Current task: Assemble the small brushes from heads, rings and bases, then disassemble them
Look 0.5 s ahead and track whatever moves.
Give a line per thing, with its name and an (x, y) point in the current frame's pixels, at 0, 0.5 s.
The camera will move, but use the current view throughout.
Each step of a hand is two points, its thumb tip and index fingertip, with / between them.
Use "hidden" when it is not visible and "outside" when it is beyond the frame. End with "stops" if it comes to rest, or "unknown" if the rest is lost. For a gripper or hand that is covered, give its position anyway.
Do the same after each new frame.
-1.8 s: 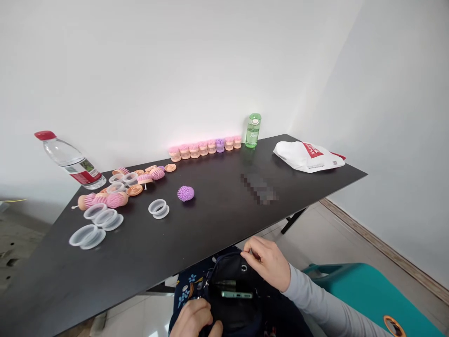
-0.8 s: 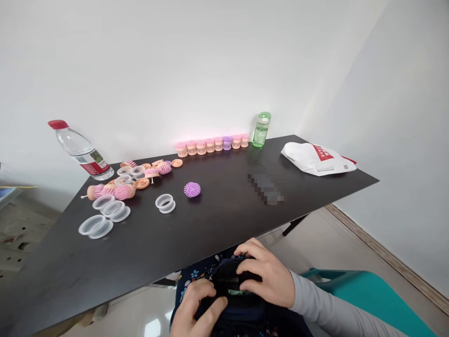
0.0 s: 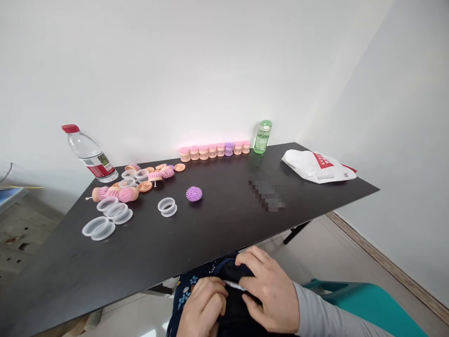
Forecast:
dark navy bag: (235, 304) (247, 307)
white tissue: (235, 286) (249, 268)
left hand: (215, 303)/(222, 322) (234, 320)/(232, 293)
right hand: (244, 294)/(245, 296) (264, 246)/(264, 257)

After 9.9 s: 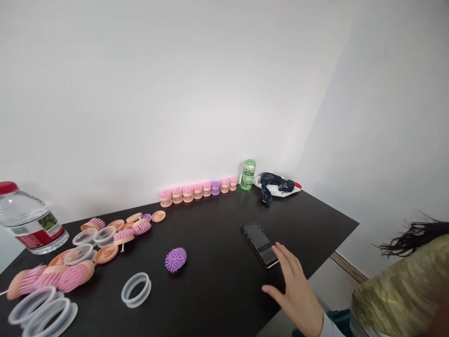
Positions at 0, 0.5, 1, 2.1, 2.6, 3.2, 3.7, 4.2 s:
black smartphone: (260, 244) (260, 244) (244, 223) stops
purple brush head: (175, 259) (175, 259) (175, 259) (189, 249) (186, 255) (184, 274) (187, 259) (182, 261)
clear plastic ring: (136, 289) (136, 289) (136, 289) (172, 261) (169, 264) (166, 281) (171, 266) (166, 268)
right hand: (264, 280)/(269, 248) (266, 262)/(274, 239) (246, 236)/(252, 218) (186, 261)/(190, 243) (187, 268)/(186, 248) (180, 285)/(174, 266) (182, 278)/(185, 242) (186, 267)/(188, 236)

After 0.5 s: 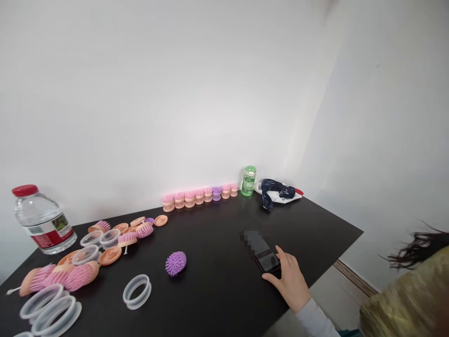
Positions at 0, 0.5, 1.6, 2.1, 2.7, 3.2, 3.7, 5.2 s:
black smartphone: (260, 251) (245, 229) stops
purple brush head: (176, 263) (176, 263) (189, 251) (187, 257) (184, 275) (187, 261) (183, 263) (177, 273)
clear plastic ring: (137, 291) (137, 291) (174, 263) (171, 265) (168, 282) (173, 267) (168, 270) (167, 280)
right hand: (267, 269)/(274, 246) (247, 242)/(253, 224) (187, 263)/(191, 246) (188, 271)/(187, 250) (180, 285)/(175, 267) (183, 279)/(186, 244) (186, 269)/(189, 239) (180, 285)/(170, 268)

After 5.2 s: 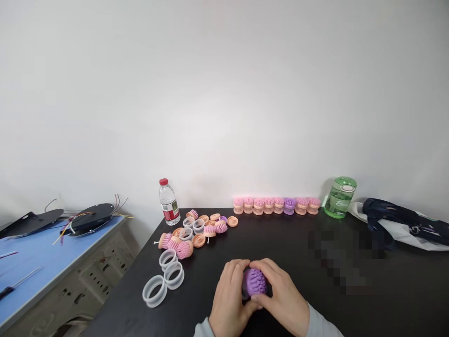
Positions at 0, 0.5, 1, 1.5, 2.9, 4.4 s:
purple brush head: (255, 282) (218, 257) (216, 258) (210, 255) (238, 271) (242, 275)
clear plastic ring: (246, 284) (236, 273) (227, 263) (223, 256) (250, 273) (253, 279)
purple brush base: (223, 219) (223, 219) (223, 219) (219, 220) (260, 274) (263, 283)
left hand: (259, 297)/(253, 270) (229, 267)/(221, 251) (228, 262)/(218, 249) (222, 256)/(213, 246) (244, 278)/(243, 267) (252, 285)/(248, 280)
right hand: (258, 297)/(248, 273) (231, 227)/(231, 216) (228, 222)/(229, 217) (215, 216)/(217, 212) (263, 286)/(253, 260) (260, 298)/(259, 276)

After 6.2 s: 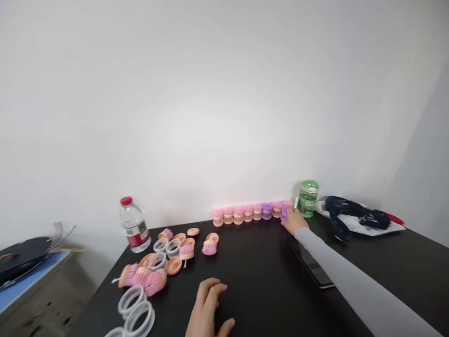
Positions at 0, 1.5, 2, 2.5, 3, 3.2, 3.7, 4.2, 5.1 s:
pink brush head: (209, 248) (206, 254) (230, 276) (252, 285) (253, 301) (255, 309) (253, 302) (255, 303) (249, 322)
clear plastic ring: (139, 320) (175, 318) (200, 313) (238, 299) (235, 311) (235, 312) (233, 306) (236, 304) (234, 323)
left hand: (225, 321)/(227, 291) (177, 327)/(184, 298) (205, 326)/(197, 291) (250, 309)/(242, 288) (251, 328)/(244, 298) (245, 319)/(242, 305) (251, 328)/(239, 296) (250, 322)/(240, 292) (237, 290)/(242, 314)
right hand: (280, 219)/(281, 209) (216, 261)/(201, 256) (234, 263)/(230, 270) (250, 286)/(251, 279) (255, 315)/(247, 291) (262, 321)/(247, 296) (246, 313)/(254, 304) (251, 319)/(244, 296) (257, 323)/(248, 336)

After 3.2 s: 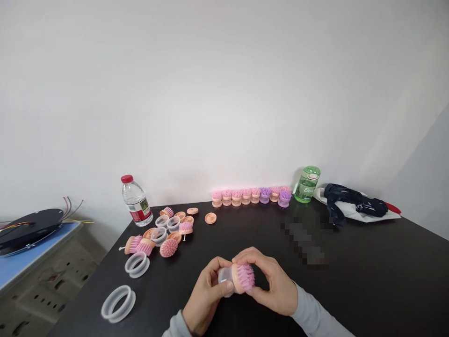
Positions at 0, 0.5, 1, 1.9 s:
pink brush head: (243, 277) (242, 272) (243, 272) (238, 287)
left hand: (234, 285)/(233, 273) (240, 292)/(231, 267) (239, 287)/(232, 263) (229, 262)/(233, 281)
right hand: (250, 287)/(237, 267) (237, 280)/(245, 273) (240, 285)/(235, 266) (245, 288)/(236, 297)

